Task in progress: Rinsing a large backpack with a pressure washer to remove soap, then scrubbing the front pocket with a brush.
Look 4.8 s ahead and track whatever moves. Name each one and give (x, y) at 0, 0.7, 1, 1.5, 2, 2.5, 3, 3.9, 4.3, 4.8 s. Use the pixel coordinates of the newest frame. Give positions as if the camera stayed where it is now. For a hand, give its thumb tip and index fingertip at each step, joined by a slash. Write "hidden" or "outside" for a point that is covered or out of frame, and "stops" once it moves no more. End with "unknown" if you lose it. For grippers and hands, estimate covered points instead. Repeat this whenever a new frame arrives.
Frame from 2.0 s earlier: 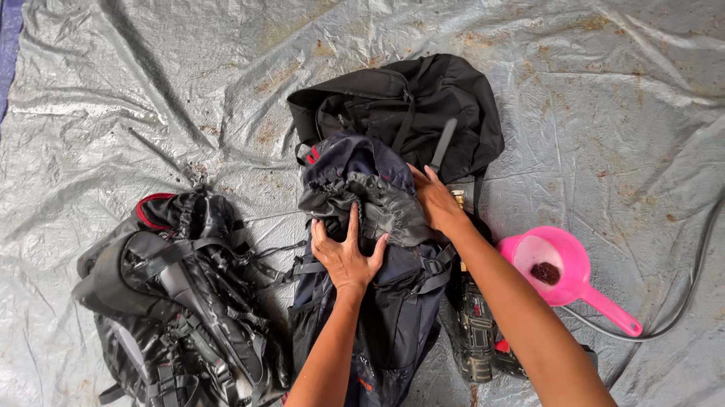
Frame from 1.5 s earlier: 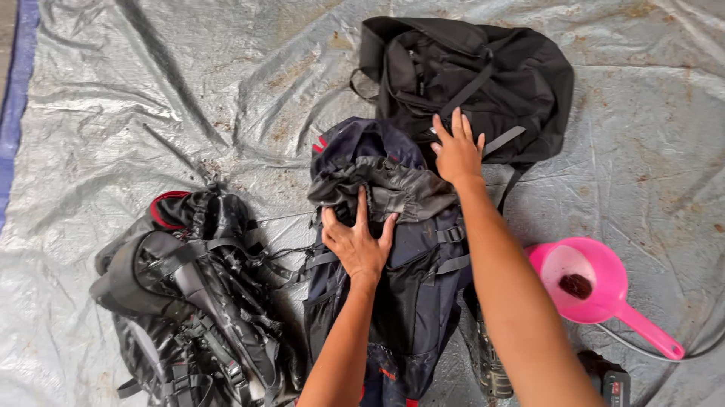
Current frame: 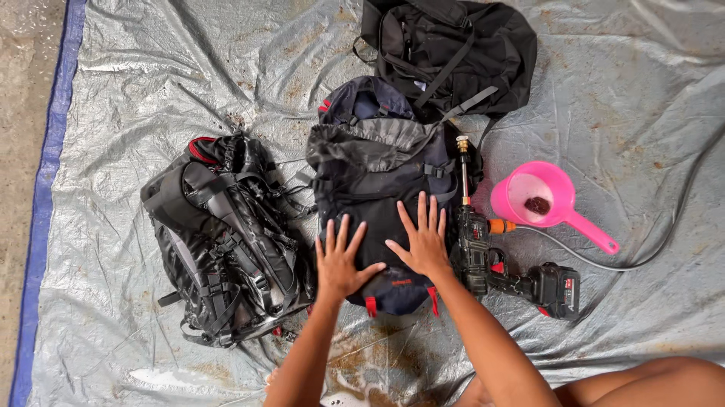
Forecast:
cordless pressure washer gun: (476, 254) (476, 254) (476, 254) (476, 254) (476, 254) (476, 254) (480, 257) (471, 250) (475, 222) (421, 236)
left hand: (385, 268)/(365, 224) (377, 296)/(358, 226) (373, 301)/(360, 229) (373, 300)/(361, 227) (374, 300)/(361, 227) (383, 281)/(356, 218) (382, 281)/(372, 207) (382, 278)/(370, 206) (382, 276)/(371, 204) (382, 272)/(370, 202)
right hand: (386, 240)/(398, 202) (381, 257)/(392, 216) (384, 283)/(390, 233) (388, 280)/(391, 227) (388, 281)/(391, 224) (391, 260)/(392, 227) (442, 230)/(451, 207) (492, 284)/(488, 251) (495, 268)/(495, 243) (483, 292)/(458, 264)

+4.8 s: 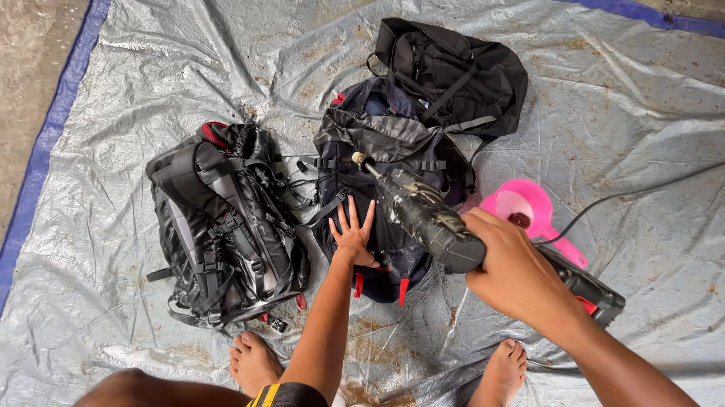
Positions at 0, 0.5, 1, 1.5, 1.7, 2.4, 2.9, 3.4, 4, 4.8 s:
cordless pressure washer gun: (431, 220) (472, 253) (475, 239) (481, 281) (499, 264) (519, 218) (536, 220) (519, 256) (482, 166) (508, 194)
left hand: (376, 268)/(373, 201) (377, 265)/(371, 207) (378, 267)/(357, 213) (365, 278)/(358, 215) (366, 278)/(357, 214) (394, 281)/(388, 219) (386, 273)/(389, 220) stops
right hand: (482, 273)/(462, 248) (521, 285)/(506, 280) (545, 285)/(527, 275) (550, 298)/(533, 302) (579, 280)/(550, 283) (587, 261)/(560, 248) (613, 261)/(598, 257) (604, 276)/(542, 263) (529, 214)/(509, 193) (543, 226)/(546, 219)

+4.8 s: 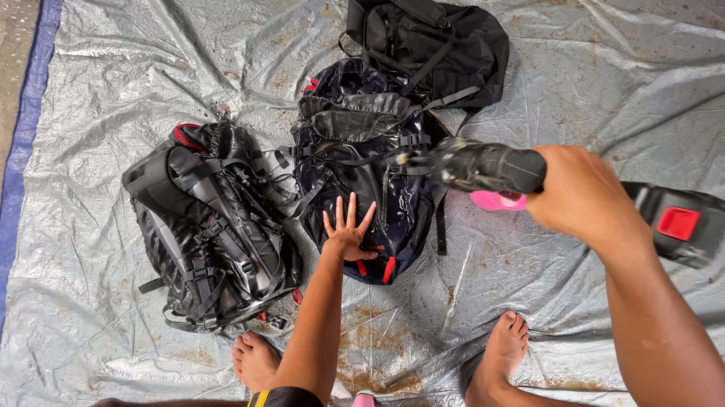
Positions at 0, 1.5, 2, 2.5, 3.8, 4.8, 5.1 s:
cordless pressure washer gun: (487, 167) (432, 235) (449, 234) (462, 234) stops
left hand: (377, 259)/(374, 204) (377, 257)/(376, 202) (376, 257)/(375, 201) (376, 260)/(376, 202) (354, 232)/(348, 228) (372, 235)/(362, 209) (384, 221)/(381, 199)
right hand: (525, 198)/(528, 190) (455, 245)/(452, 242) (464, 248)/(464, 245) (479, 266)/(475, 247) (403, 217)/(403, 231) (392, 218)/(400, 221) (391, 229)/(401, 226)

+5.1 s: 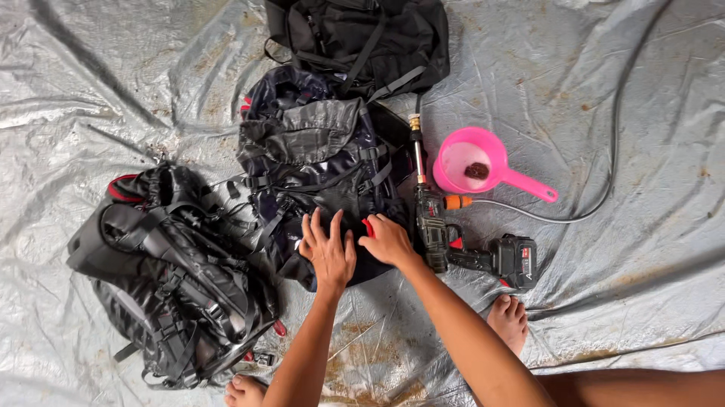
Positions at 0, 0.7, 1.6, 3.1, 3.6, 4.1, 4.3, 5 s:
small dark scrub brush: (477, 171) (469, 165) (356, 192) (364, 225) (360, 224) (365, 206) (364, 222) (365, 197)
left hand: (349, 234)/(342, 212) (446, 173)/(443, 177) (345, 267)/(342, 254) (361, 288)/(355, 228) (363, 284)/(354, 226) stops
right hand: (360, 240)/(370, 233) (457, 167)/(448, 159) (352, 200)/(356, 184) (357, 238)/(362, 222) (356, 237)/(357, 223) (358, 223)/(361, 203) (357, 238)/(359, 228) (361, 212)/(362, 193)

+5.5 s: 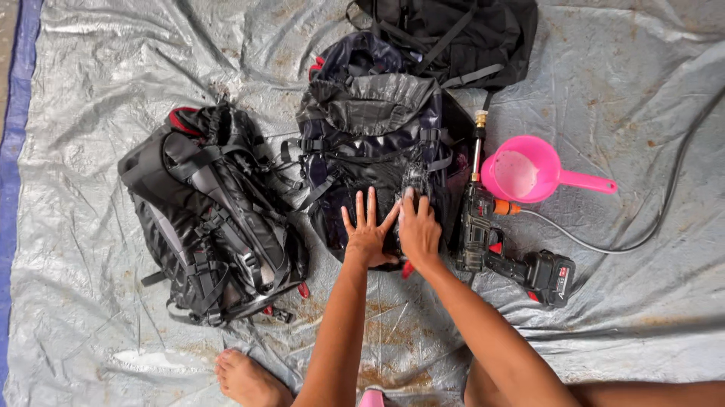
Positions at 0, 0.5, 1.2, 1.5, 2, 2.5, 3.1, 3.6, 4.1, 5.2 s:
small dark scrub brush: (413, 196) (406, 200) (336, 183) (337, 197) (339, 213) (360, 218) (375, 222) (412, 215) (420, 191) (422, 181)
left hand: (395, 264)/(399, 203) (396, 264)/(372, 195) (379, 263)/(350, 225) (382, 258)/(348, 223) (382, 256)/(350, 229) (384, 264)/(351, 225) (386, 265)/(350, 220) (384, 265)/(350, 218) stops
right hand: (401, 209)/(409, 191) (399, 215)/(403, 199) (329, 200)/(329, 183) (342, 213)/(333, 205) (347, 227)/(341, 222) (360, 230)/(361, 226) (377, 240)/(372, 228) (402, 227)/(411, 208) (412, 204)/(418, 191) (411, 195)/(419, 182)

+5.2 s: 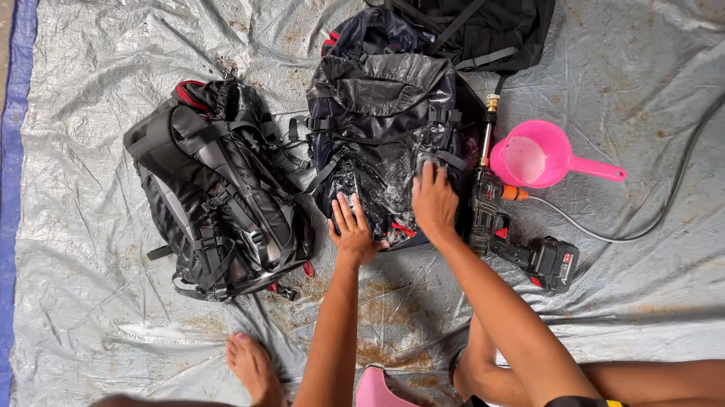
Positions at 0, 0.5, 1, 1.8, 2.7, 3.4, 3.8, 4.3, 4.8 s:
small dark scrub brush: (428, 165) (429, 178) (440, 176) (423, 196) (407, 198) (369, 197) (358, 155) (365, 152) (417, 135)
right hand: (417, 178)/(425, 165) (421, 187)/(430, 174) (429, 186)/(438, 174) (411, 206)/(419, 194) (396, 206)/(404, 191) (364, 208)/(352, 196) (361, 168)/(348, 154) (362, 165)/(352, 144) (409, 150)/(411, 120)

